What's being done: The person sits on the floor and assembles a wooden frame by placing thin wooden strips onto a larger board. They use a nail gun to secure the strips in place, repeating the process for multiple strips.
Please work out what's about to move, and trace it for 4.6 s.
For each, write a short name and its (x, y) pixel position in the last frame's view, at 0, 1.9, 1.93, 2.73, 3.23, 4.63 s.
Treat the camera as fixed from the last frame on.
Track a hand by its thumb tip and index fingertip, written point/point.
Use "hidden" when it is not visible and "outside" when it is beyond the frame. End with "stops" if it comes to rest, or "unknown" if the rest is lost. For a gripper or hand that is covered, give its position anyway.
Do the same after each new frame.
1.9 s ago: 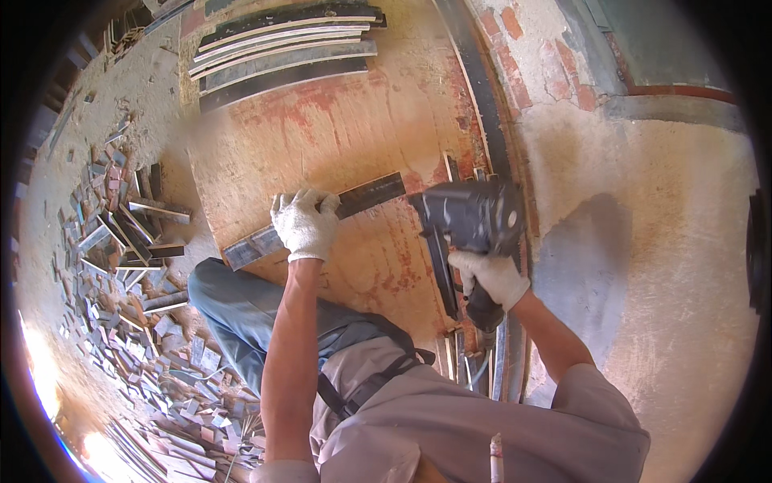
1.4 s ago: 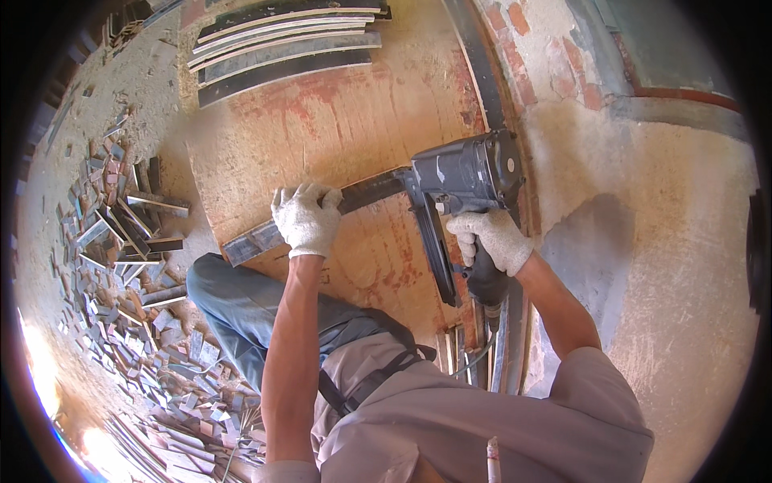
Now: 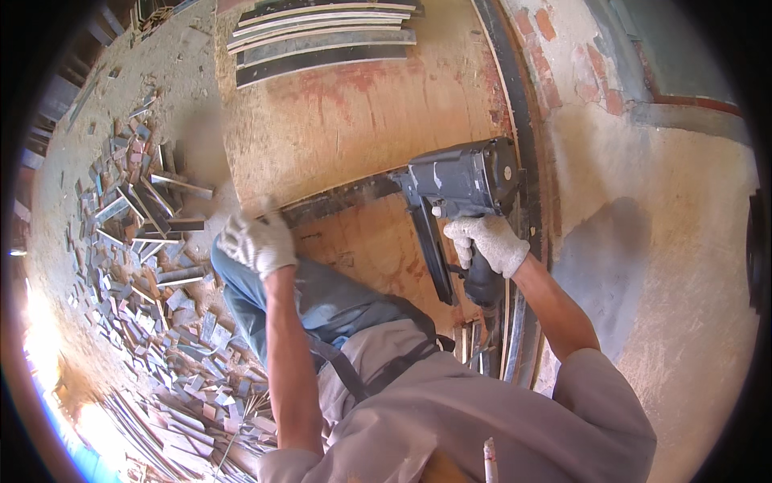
black pneumatic nail gun: (462, 196) (417, 250) (415, 250) (444, 245) (445, 258) (445, 258)
dark worn pair of joined wooden strips: (332, 202) (399, 188) (397, 188) (159, 190) (159, 178) (159, 178)
left hand: (264, 198)/(245, 212) (329, 215)/(338, 214) (329, 215)/(338, 215) (184, 267)/(201, 248) (345, 220)/(317, 183) (258, 192)/(226, 193)
right hand: (447, 228)/(460, 239) (412, 278)/(418, 278) (410, 278)/(417, 279) (443, 265)/(465, 228) (406, 92)/(420, 50) (404, 166)/(388, 147)

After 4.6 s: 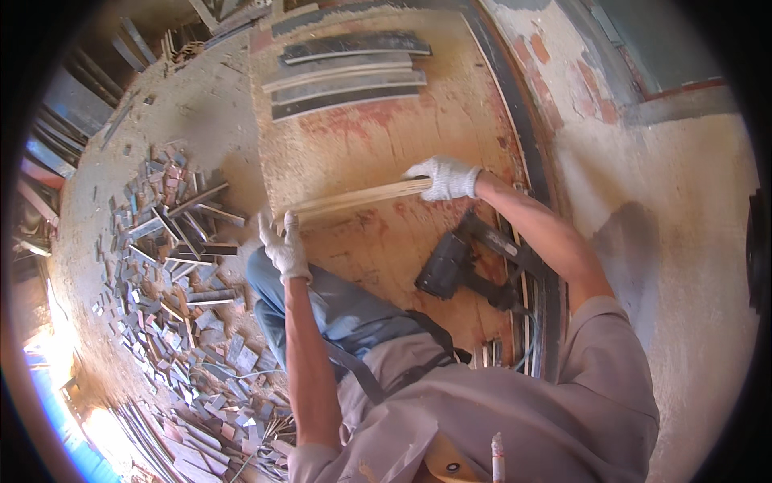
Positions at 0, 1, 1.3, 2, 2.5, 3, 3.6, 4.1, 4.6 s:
black wooden strip with white spots: (359, 199) (414, 180) (391, 213) (385, 217) (399, 256) (395, 240) (406, 250) (417, 260) (460, 252)
dark grey plywood strip: (358, 192) (375, 203) (380, 201) (377, 205) (373, 224) (373, 208) (366, 214) (385, 200) (436, 123)
left hand: (302, 210)/(273, 210) (307, 216)/(291, 226) (292, 218)/(294, 224) (291, 224)/(288, 223) (298, 242)/(290, 228) (296, 230)/(288, 221) (278, 217)/(272, 207) (310, 171)/(300, 165) (426, 144)/(419, 134)
right hand: (432, 193)/(417, 177) (490, 176)/(486, 171) (470, 200)/(469, 188) (461, 203)/(460, 192) (477, 229)/(475, 215) (478, 220)/(477, 204) (491, 219)/(488, 202) (502, 223)/(498, 205) (531, 218)/(524, 200)

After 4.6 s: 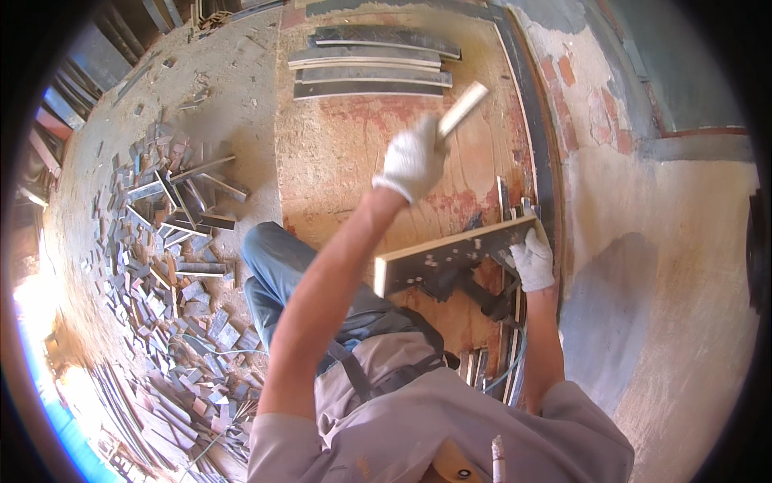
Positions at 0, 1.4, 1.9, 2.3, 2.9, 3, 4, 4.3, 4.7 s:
black wooden strip with white spots: (456, 254) (402, 208) (411, 205) (393, 198) (369, 185) (369, 186) (379, 218) stops
dark grey plywood strip: (449, 121) (377, 180) (386, 173) (370, 176) (364, 181) (365, 183) (376, 206) stops
left hand: (437, 141)/(430, 130) (309, 230)/(308, 216) (320, 229)/(314, 212) (296, 208)/(297, 200) (282, 217)/(281, 214) (287, 218)/(286, 215) (303, 231)/(291, 223) stops
right hand: (531, 228)/(526, 209) (481, 191)/(481, 178) (493, 189)/(492, 175) (472, 175)/(470, 162) (440, 157)/(441, 147) (440, 157)/(441, 148) (459, 197)/(459, 191) (458, 194)/(457, 192) (458, 193)/(461, 200)

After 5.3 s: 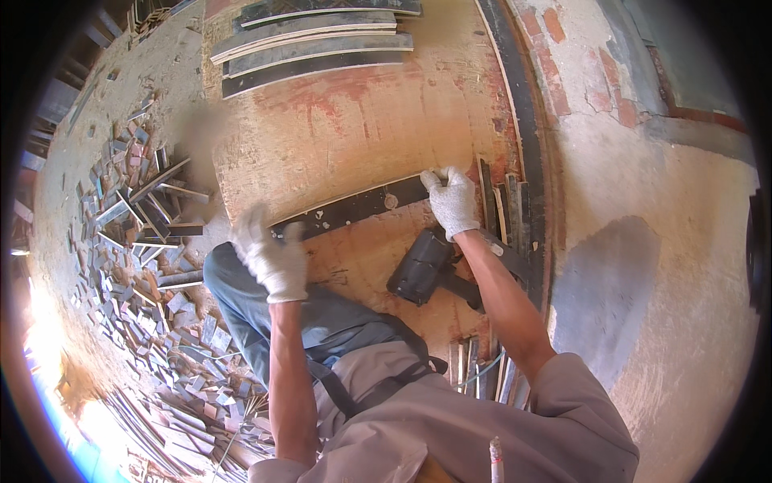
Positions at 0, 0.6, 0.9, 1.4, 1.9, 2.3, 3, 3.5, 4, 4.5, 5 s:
black pneumatic nail gun: (428, 268) (428, 268) (428, 268) (435, 262) (500, 207) (500, 200) (478, 206) (456, 207) (465, 227) (459, 247) (451, 252)
black wooden strip with white spots: (344, 213) (337, 209) (339, 205) (342, 203) (347, 201) (345, 202) (339, 204) (337, 203) (355, 194) (399, 197) (402, 190)
dark grey plywood strip: (340, 200) hidden hidden hidden hidden hidden hidden hidden (350, 177) (399, 179) (399, 174)
left hand: (297, 226)/(270, 208) (364, 215)/(346, 193) (356, 193)/(349, 195) (354, 191)/(349, 195) (354, 190)/(348, 194) (354, 191)/(348, 194) (354, 192)/(349, 194) (338, 192)/(332, 194) (260, 216)/(262, 231) (318, 229)/(322, 228) (320, 229)/(326, 228)
right hand: (422, 173)/(433, 178) (421, 172)/(433, 177) (431, 185)/(445, 175) (439, 287)/(462, 247) (484, 234)/(487, 245) (483, 224)/(475, 221) (463, 237)/(453, 231) (442, 240)/(435, 234) (453, 253)/(444, 247) (443, 277)/(448, 280) (432, 286)/(436, 282)

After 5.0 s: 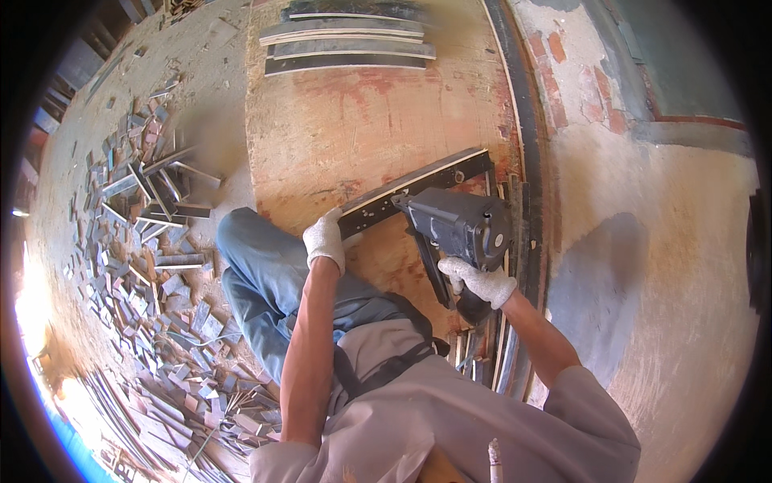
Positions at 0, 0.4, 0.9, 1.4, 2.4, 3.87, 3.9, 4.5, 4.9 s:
black pneumatic nail gun: (458, 232) (442, 233) (426, 239) (453, 245) (432, 255) stops
black wooden strip with white spots: (408, 194) (409, 194) (408, 191) (401, 191) (148, 183) stops
dark grey plywood strip: (407, 179) (406, 180) (404, 177) (394, 174) (146, 177) stops
left hand: (336, 207)/(341, 209) (337, 207)/(343, 208) (337, 206)/(346, 210) (322, 200)/(328, 211) (206, 350)/(269, 280) outside/(169, 365) outside/(166, 370) (176, 355)/(155, 303) (213, 275)/(201, 271)
right hand: (439, 263)/(443, 262) (422, 266)/(430, 265) (409, 272)/(417, 270) (440, 269)/(445, 244) (411, 93)/(413, 75) (390, 177)/(388, 147) (391, 176)/(389, 147) (397, 166)/(397, 140) (393, 165)/(393, 145)

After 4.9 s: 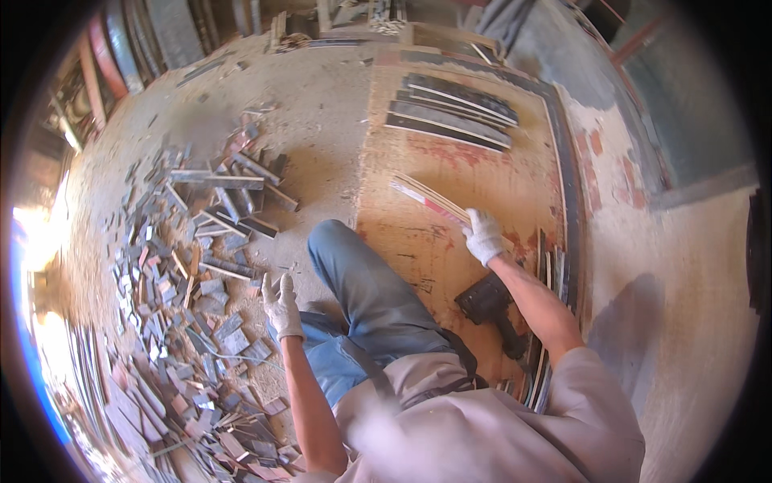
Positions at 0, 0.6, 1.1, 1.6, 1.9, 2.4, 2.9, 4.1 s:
light grey plywood strip: (437, 198) (434, 217) (435, 225) (439, 229) (443, 229) (456, 213) (440, 243) (433, 249)
dark plywood strip with pale edges: (432, 204) (431, 225) (432, 235) (423, 240) (411, 235) (427, 236) (441, 234) (433, 236)
left hand: (284, 276)/(268, 271) (379, 210)/(357, 196) (376, 219)/(361, 205) (369, 226)/(355, 214) (372, 224)/(358, 216) (365, 216)/(357, 215) (353, 214)/(349, 213) (357, 232)/(350, 230)
right hand: (462, 226)/(466, 209) (475, 235)/(484, 216) (497, 229)/(503, 229) (506, 247)/(513, 225) (505, 253)/(507, 239) (526, 246)/(521, 242) (509, 250)/(508, 247) (498, 251)/(499, 246)

